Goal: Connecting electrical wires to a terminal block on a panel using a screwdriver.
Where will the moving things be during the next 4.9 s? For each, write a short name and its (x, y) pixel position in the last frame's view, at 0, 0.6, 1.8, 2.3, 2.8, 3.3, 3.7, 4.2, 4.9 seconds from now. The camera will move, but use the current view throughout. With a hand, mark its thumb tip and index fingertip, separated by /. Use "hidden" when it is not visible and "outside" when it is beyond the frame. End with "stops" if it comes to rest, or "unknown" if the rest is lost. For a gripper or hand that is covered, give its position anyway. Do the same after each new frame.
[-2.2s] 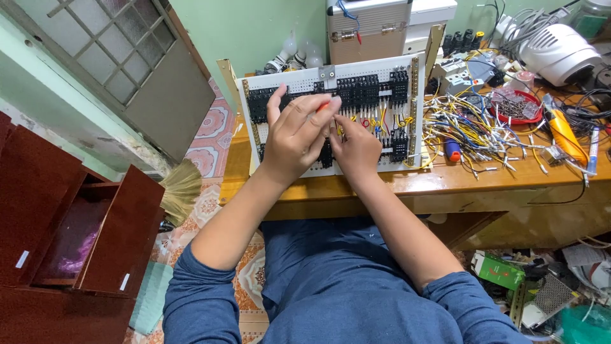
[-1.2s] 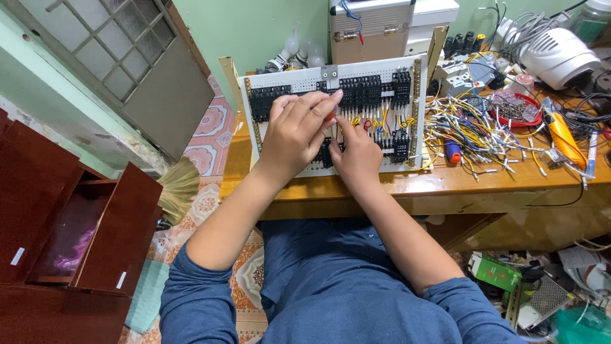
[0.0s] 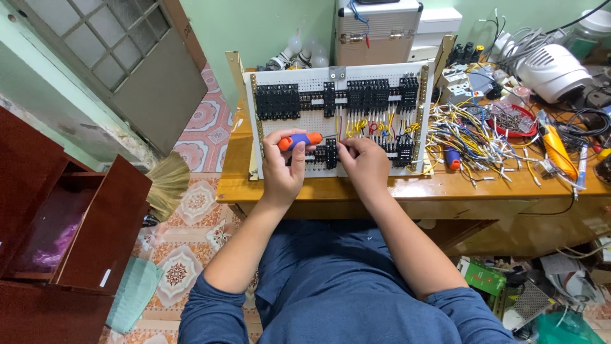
orange and blue screwdriver: (305, 140) (296, 151) (267, 183) (268, 185) (272, 187) (276, 188) (277, 189) (282, 188) (305, 175)
left hand: (300, 145)/(292, 133) (286, 154)/(279, 146) (243, 190)/(239, 181) (245, 191)/(240, 182) (248, 193)/(244, 183) (253, 194)/(249, 184) (252, 195)/(250, 184) (262, 193)/(258, 186) (302, 184)/(288, 173)
right hand: (338, 147)/(340, 145) (338, 147)/(340, 145) (337, 133)/(336, 125) (341, 139)/(343, 119) (349, 141)/(344, 131) (344, 137)/(345, 129) (346, 137)/(347, 130) (347, 136)/(349, 123) (345, 143)/(345, 122)

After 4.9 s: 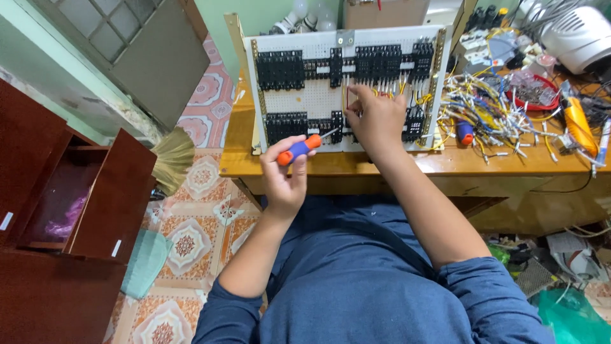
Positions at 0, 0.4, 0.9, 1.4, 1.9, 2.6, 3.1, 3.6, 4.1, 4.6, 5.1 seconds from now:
orange and blue screwdriver: (305, 146) (330, 140) (337, 143) (348, 144) (351, 146) (355, 138) (352, 139) (357, 139) (351, 140) (351, 144) (345, 141)
left hand: (303, 155)/(289, 143) (333, 152)/(322, 139) (344, 158)/(336, 141) (353, 160)/(360, 141) (364, 168)/(375, 152) (351, 163)/(368, 147) (347, 165)/(364, 150) (357, 167)/(375, 150) (346, 160)/(363, 147) (355, 163)/(363, 152) (338, 159)/(358, 148)
right hand: (350, 113)/(350, 91) (352, 112)/(350, 98) (352, 109)/(356, 100) (351, 113)/(354, 102) (351, 116)/(353, 102) (351, 116)/(353, 103) (350, 116)/(353, 103) (350, 117)/(354, 103) (350, 117)/(354, 104) (351, 116)/(351, 97) (350, 102)/(349, 92)

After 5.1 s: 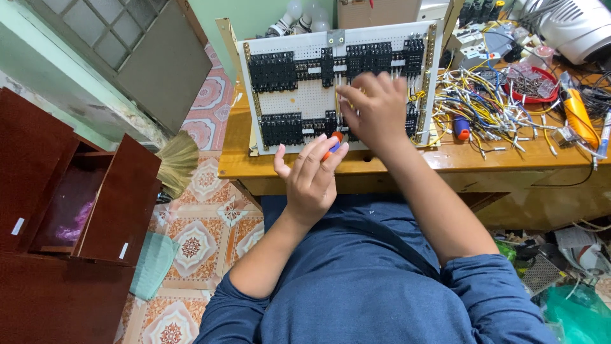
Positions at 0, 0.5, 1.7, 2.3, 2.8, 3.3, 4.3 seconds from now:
orange and blue screwdriver: (335, 141) (337, 141) (342, 143) (334, 136) (327, 92) (334, 87) (341, 79)
left hand: (329, 159)/(348, 148) (331, 158)/(350, 145) (346, 162)/(361, 150) (332, 155)/(346, 148) (326, 112)/(327, 96) (330, 109)/(333, 91) (338, 96)/(346, 76)
right hand: (342, 102)/(341, 92) (342, 107)/(344, 98) (340, 99)/(348, 101) (341, 107)/(349, 105) (338, 109)/(346, 108) (347, 109)/(346, 103) (348, 109)/(347, 103)

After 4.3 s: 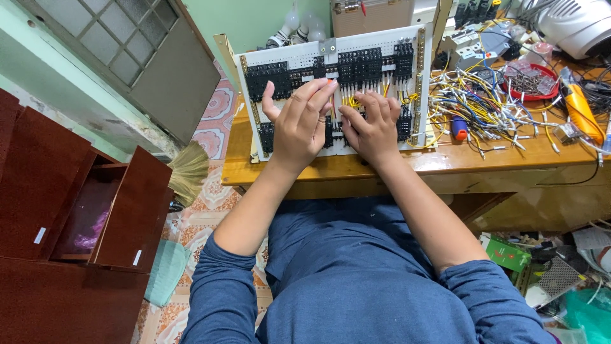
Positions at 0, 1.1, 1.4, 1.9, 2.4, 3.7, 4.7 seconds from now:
orange and blue screwdriver: (330, 88) (327, 87) (333, 86) (330, 84) (310, 127) (275, 145) (278, 148)
left hand: (329, 104)/(335, 84) (343, 97)/(347, 76) (338, 89)/(336, 65) (334, 88)/(331, 52) (308, 135)/(294, 124) (261, 156)/(258, 159) (265, 158)/(259, 160)
right hand: (344, 116)/(343, 110) (345, 116)/(343, 110) (345, 116)/(342, 110) (345, 115)/(342, 110) (345, 117)/(343, 110) (479, 65)/(489, 70) (439, 86)/(447, 81)

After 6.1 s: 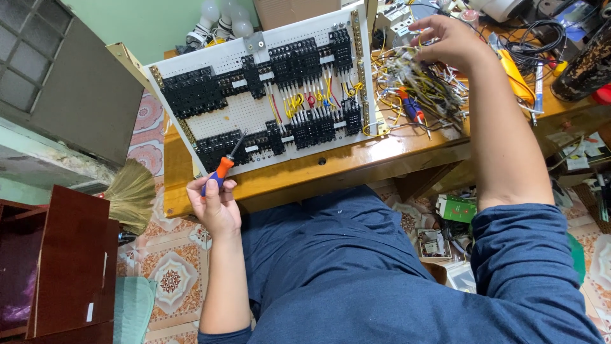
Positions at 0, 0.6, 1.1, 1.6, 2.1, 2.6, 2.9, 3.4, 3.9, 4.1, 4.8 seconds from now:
short dark wire with white ends: hidden hidden hidden (412, 55) (326, 134) (283, 113) (281, 104) (276, 99) stops
pile of loose wires: (424, 84) (419, 88) (406, 87) (414, 87) stops
right hand: (418, 57)/(410, 30) (413, 61)/(418, 66) (399, 83)/(405, 86) (416, 36)/(411, 37) (321, 114)/(320, 106) (283, 109)/(279, 94) (281, 105)/(277, 95) (282, 102)/(278, 94) (280, 102)/(275, 98) (280, 101)/(276, 98) (283, 102)/(280, 104)

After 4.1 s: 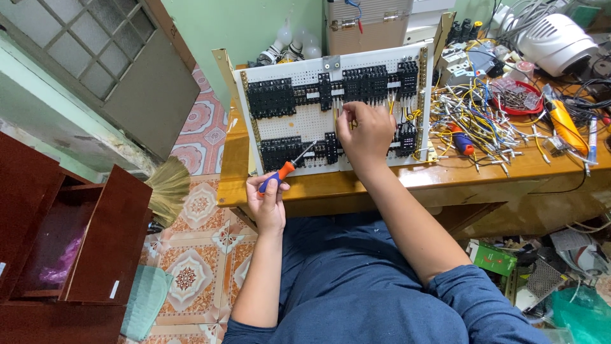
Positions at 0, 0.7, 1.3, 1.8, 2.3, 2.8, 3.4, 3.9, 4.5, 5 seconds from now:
orange and blue screwdriver: (284, 172) (284, 172) (284, 172) (285, 172) (285, 173) (285, 172) (272, 152) (326, 121) (344, 111) (346, 103)
left hand: (273, 180)/(264, 179) (273, 180)/(265, 180) (273, 180)/(265, 181) (274, 181)/(265, 180) (274, 181)/(265, 181) (274, 181)/(266, 180) (264, 163)/(253, 157) (338, 129)/(325, 116) (355, 113)/(342, 103) (348, 119)/(366, 102)

